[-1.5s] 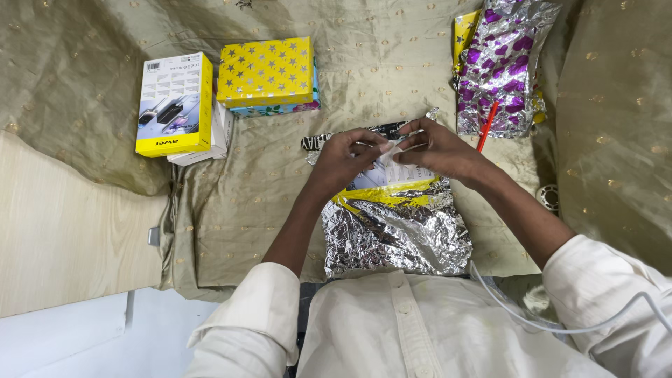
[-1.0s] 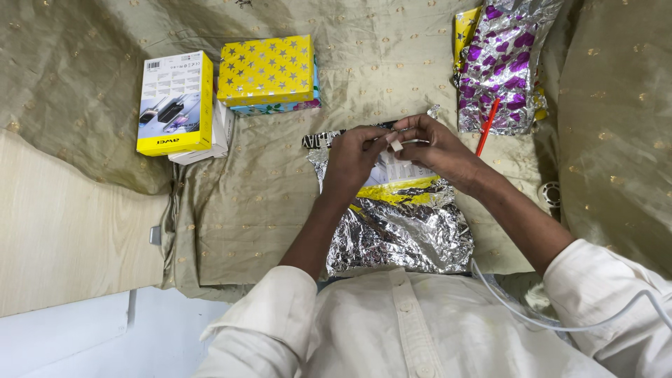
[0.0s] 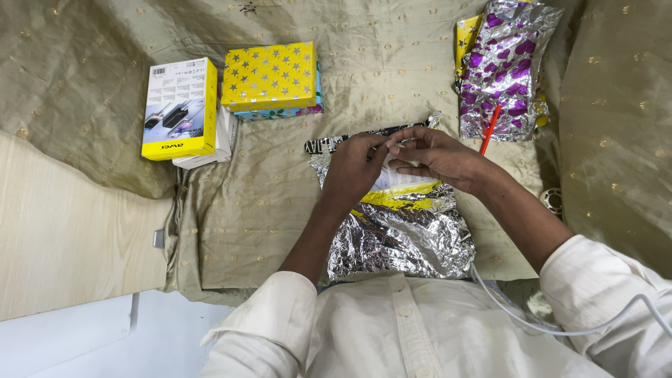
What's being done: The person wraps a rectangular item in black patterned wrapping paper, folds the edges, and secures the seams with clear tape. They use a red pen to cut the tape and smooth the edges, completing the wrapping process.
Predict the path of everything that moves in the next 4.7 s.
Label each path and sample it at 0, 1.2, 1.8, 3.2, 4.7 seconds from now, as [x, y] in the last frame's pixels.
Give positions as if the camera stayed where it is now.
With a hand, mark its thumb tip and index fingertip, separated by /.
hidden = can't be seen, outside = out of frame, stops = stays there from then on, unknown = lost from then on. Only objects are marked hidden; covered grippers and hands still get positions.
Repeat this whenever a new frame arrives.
black patterned foil wrapping paper: [393, 212] [393, 212] [386, 204] [390, 197] [393, 198]
white and yellow product box: [391, 183] [387, 164] [390, 154] stops
small roll of clear tape: [404, 153] [447, 168] hidden hidden hidden
left hand: [388, 146]/[388, 142] [364, 193]/[354, 138] [373, 189]/[370, 118] [368, 185]/[379, 105] [381, 149]/[387, 100]
right hand: [393, 151]/[390, 145] [419, 164]/[446, 159] [384, 220]/[373, 194] [390, 217]/[389, 204] [395, 222]/[392, 203]

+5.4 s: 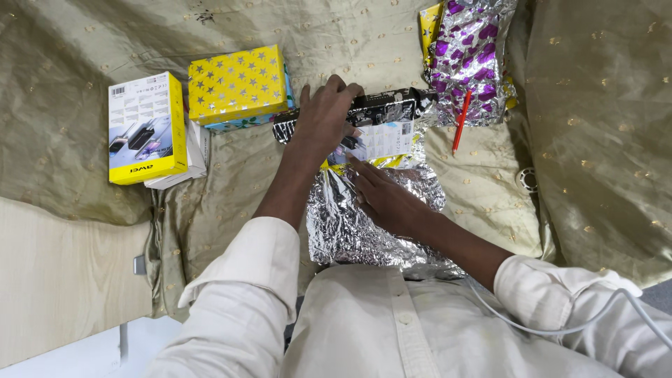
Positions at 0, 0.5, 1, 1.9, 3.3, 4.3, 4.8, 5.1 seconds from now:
black patterned foil wrapping paper: [370, 181] [366, 181] [364, 185] [364, 197] [371, 201] [374, 200] stops
left hand: [351, 136]/[359, 91] [350, 134]/[359, 94] [354, 142]/[364, 105] [356, 187]/[365, 141] [363, 211]/[367, 154] [361, 213]/[368, 141] [356, 207]/[359, 132] [360, 207]/[360, 131]
right hand: [356, 198]/[353, 179] [356, 191]/[357, 179] [357, 192]/[351, 170] [362, 216]/[358, 189] [376, 235]/[374, 224] [378, 244]/[377, 226] [378, 249]/[380, 235] [380, 250]/[376, 235]

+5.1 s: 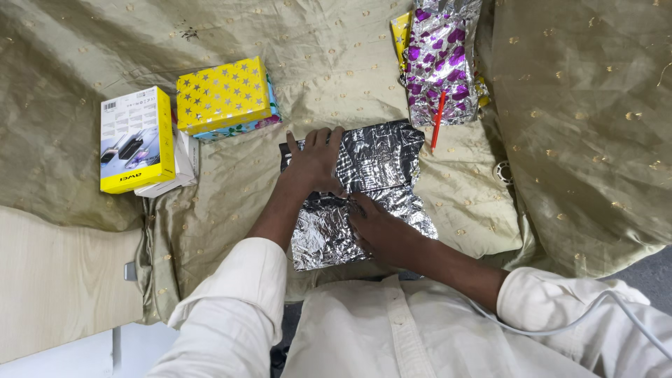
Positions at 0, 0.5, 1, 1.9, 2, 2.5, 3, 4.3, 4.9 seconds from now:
black patterned foil wrapping paper: [356, 189] [357, 184] [355, 187] [346, 175] [346, 175] [345, 175] [348, 178] [344, 189] [339, 169]
small roll of clear tape: hidden hidden hidden hidden hidden hidden [370, 157] [362, 158] [362, 135]
left hand: [341, 201]/[337, 127] [343, 199]/[339, 128] [333, 186]/[336, 137] [324, 168]/[324, 135] [324, 168]/[325, 136] [323, 187]/[333, 157] [342, 207]/[347, 169] [335, 229]/[335, 155] [316, 178]/[339, 129]
right hand: [361, 241]/[356, 227] [371, 246]/[358, 222] [363, 249]/[359, 228] [356, 225]/[348, 204] [353, 223]/[350, 208] [363, 241]/[353, 223] [354, 171]/[363, 159] [361, 183]/[365, 158] [356, 167]/[372, 138]

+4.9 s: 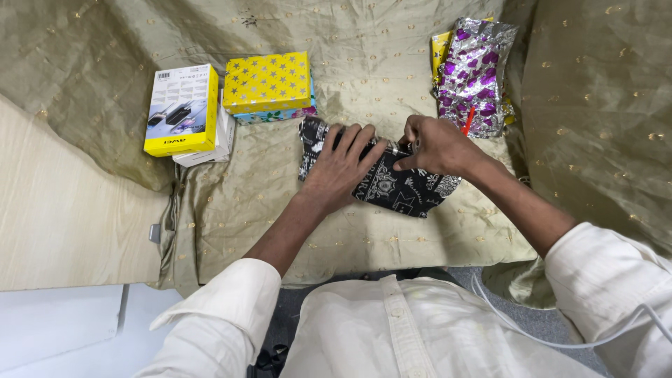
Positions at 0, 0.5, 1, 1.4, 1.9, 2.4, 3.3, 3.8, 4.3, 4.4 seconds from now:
black patterned foil wrapping paper: [378, 171] [369, 142] [366, 146] [357, 145] [358, 159] [355, 164] [354, 166] stops
small roll of clear tape: [405, 141] [421, 140] [438, 139] [423, 118] [423, 150] [423, 174] [430, 177] [419, 175] [397, 179] [395, 183]
left hand: [353, 177]/[386, 132] [366, 120]/[334, 136] [350, 137]/[334, 131] [338, 121]/[338, 107] [363, 153]/[344, 118] [377, 189]/[384, 159] [373, 193]/[385, 166] [373, 193]/[383, 164] [375, 187]/[381, 165] [377, 185]/[381, 164]
right hand: [396, 171]/[415, 146] [400, 167]/[403, 150] [412, 128]/[435, 131] [396, 95]/[421, 91] [386, 143]/[411, 141] [418, 157]/[425, 157] [415, 156]/[416, 164] [412, 151]/[410, 163] [399, 177]/[397, 167] [397, 179]/[397, 168]

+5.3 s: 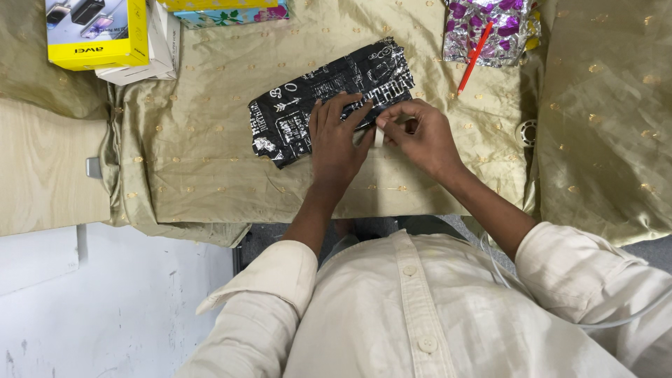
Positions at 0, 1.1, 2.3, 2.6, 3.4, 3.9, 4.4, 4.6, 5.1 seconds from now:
right hand: [381, 125]/[382, 123] [383, 115]/[380, 105] [374, 95]/[382, 93] [375, 95]/[380, 90] [386, 122]/[385, 109] [384, 115]/[384, 111] [382, 130]/[381, 119] [383, 139]/[386, 127] [379, 125]/[380, 121]

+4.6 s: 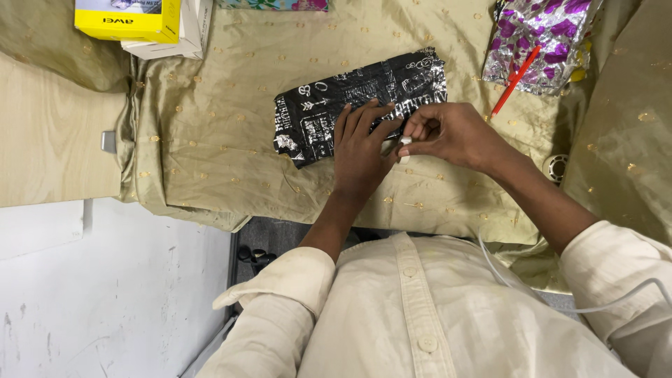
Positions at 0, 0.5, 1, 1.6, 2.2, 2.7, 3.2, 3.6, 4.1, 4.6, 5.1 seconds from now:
right hand: [407, 154]/[411, 142] [405, 139]/[407, 136] [401, 154]/[416, 145] [404, 141]/[405, 139] [408, 138]/[403, 133] [411, 130]/[414, 123] [415, 140]/[407, 135] [409, 138]/[408, 126] [410, 129]/[411, 125] [410, 136]/[412, 132] [407, 123]/[409, 126]

